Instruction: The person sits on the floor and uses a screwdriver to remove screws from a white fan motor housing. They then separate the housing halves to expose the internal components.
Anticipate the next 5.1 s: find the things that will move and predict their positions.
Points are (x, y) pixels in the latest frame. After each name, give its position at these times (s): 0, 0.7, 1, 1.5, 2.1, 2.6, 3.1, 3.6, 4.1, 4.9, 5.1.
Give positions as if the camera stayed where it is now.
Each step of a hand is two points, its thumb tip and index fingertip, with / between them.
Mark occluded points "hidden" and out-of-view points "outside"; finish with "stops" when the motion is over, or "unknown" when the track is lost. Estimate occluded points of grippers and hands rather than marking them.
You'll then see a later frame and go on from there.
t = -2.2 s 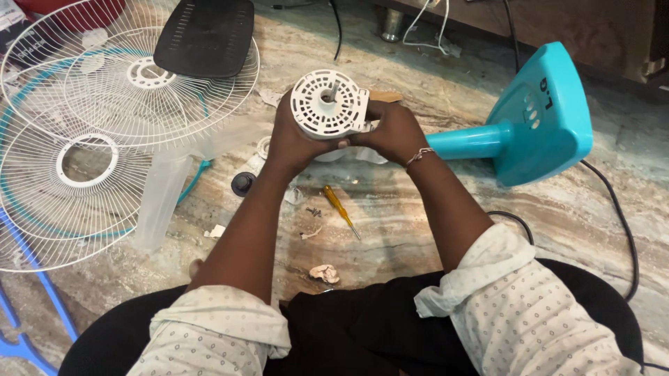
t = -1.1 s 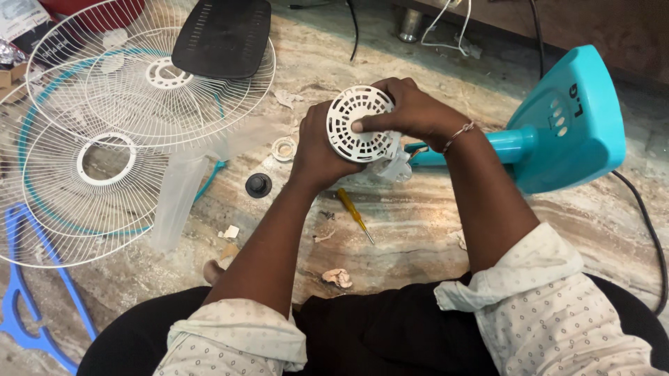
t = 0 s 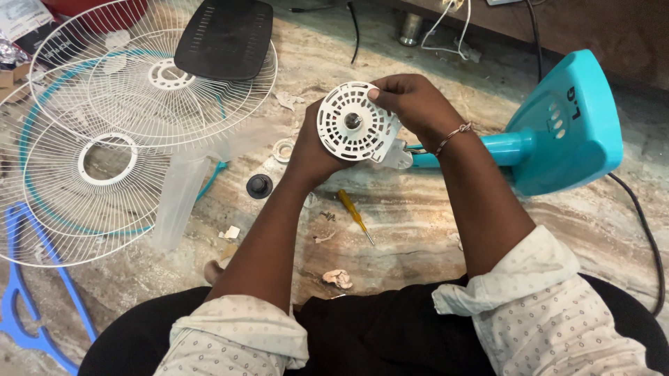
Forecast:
white round vented motor cover: (355, 121) (353, 113) (358, 107) (395, 95) (407, 100) (406, 113) stops
white fan motor housing: (358, 141) (356, 136) (346, 129) (351, 125) (351, 127) (354, 130) (358, 135) (361, 136) (370, 143) (380, 150) (379, 152)
left hand: (370, 155)/(354, 103) (364, 155)/(335, 91) (369, 152)/(334, 89) (364, 139)/(334, 93) (338, 139)/(325, 97) (316, 125)/(327, 102) (324, 118)/(329, 118) (332, 124)/(330, 118) (332, 141)/(328, 130) (338, 141)/(326, 144) (337, 131)/(330, 161)
right hand: (370, 96)/(366, 95) (375, 79)/(370, 83) (388, 65)/(388, 70) (429, 74)/(420, 69) (423, 106)/(421, 104) (426, 106)/(429, 98) (405, 91)/(372, 117) (389, 110)/(387, 112) (436, 94)/(415, 105) (464, 87)/(435, 105) (462, 87)/(434, 106)

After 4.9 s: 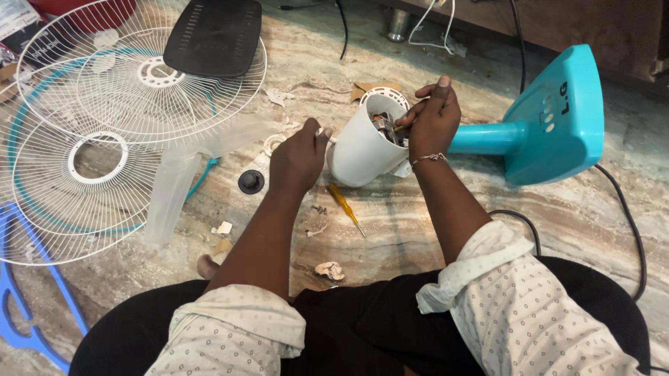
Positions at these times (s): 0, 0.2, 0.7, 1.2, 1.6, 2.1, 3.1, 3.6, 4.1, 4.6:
white fan motor housing: (369, 141) (369, 142) (371, 141) (374, 140) (371, 142) (371, 144) (375, 128) (373, 132) stops
teal fan base with stand: (544, 122) (544, 122) (544, 122) (544, 122) (544, 122) (544, 122) (549, 120) (552, 139) (544, 158) (541, 157)
left hand: (329, 132)/(317, 137) (327, 123)/(321, 153) (334, 134)/(329, 134) (338, 129)/(331, 123) (328, 114)/(314, 136) (326, 121)/(322, 150) (324, 135)/(325, 134) (326, 129)/(318, 139) (332, 135)/(330, 138) (326, 135)/(322, 134)
right hand: (447, 77)/(421, 96) (446, 77)/(420, 97) (452, 76)/(427, 96) (457, 75)/(432, 95) (453, 76)/(429, 96) (451, 75)/(427, 97) (330, 157)/(343, 125) (340, 161)/(340, 147) (343, 154)/(342, 146) (344, 155)/(343, 149)

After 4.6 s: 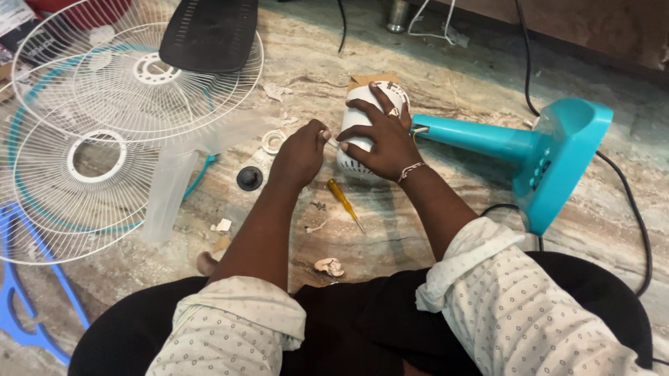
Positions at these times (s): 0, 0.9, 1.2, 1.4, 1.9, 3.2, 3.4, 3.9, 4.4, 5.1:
white fan motor housing: (370, 129) (372, 131) (372, 130) (371, 130) (370, 129) (371, 126) (371, 125) (373, 125) (374, 125) (357, 104)
teal fan base with stand: (544, 154) (540, 154) (540, 154) (537, 154) (536, 157) (523, 161) (524, 161) (524, 161) (525, 161) (520, 154)
left hand: (325, 133)/(321, 133) (328, 145)/(328, 140) (326, 130)/(319, 144) (321, 127)/(315, 147) (319, 123)/(314, 144) (324, 129)/(320, 145) (332, 134)/(330, 133) (327, 130)/(318, 149) (335, 139)/(333, 142) (344, 147)/(347, 145)
right hand: (344, 154)/(343, 147) (347, 154)/(346, 149) (348, 155)/(346, 149) (347, 154)/(343, 147) (340, 172)/(340, 148) (352, 174)/(345, 150) (354, 173)/(346, 149) (354, 173)/(346, 149) (361, 174)/(348, 148) (365, 154)/(360, 117)

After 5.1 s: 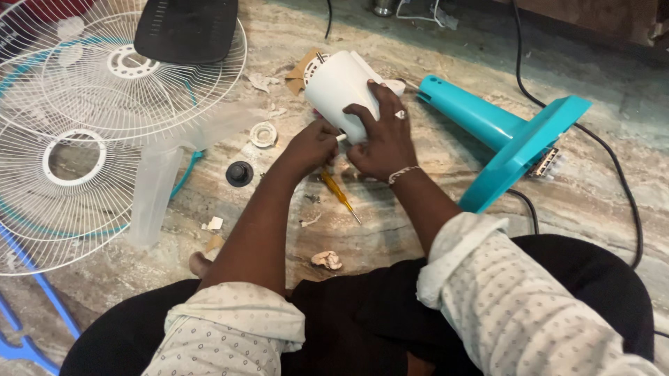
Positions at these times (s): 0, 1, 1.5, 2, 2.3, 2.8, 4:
white fan motor housing: (345, 96) (340, 92) (352, 95) (347, 96) (348, 92) (344, 91) (358, 73)
teal fan base with stand: (512, 141) (488, 126) (484, 94) (467, 91) stops
left hand: (334, 141)/(337, 138) (345, 132)/(352, 126) (371, 131)/(380, 129) (365, 128)/(370, 127) (368, 108)/(371, 112) (360, 102)/(371, 116) (365, 100)/(346, 33)
right hand: (355, 147)/(349, 109) (364, 136)/(374, 91) (385, 123)/(396, 71) (357, 140)/(372, 125) (368, 121)/(380, 123) (371, 127)/(370, 126) (354, 97)/(365, 85)

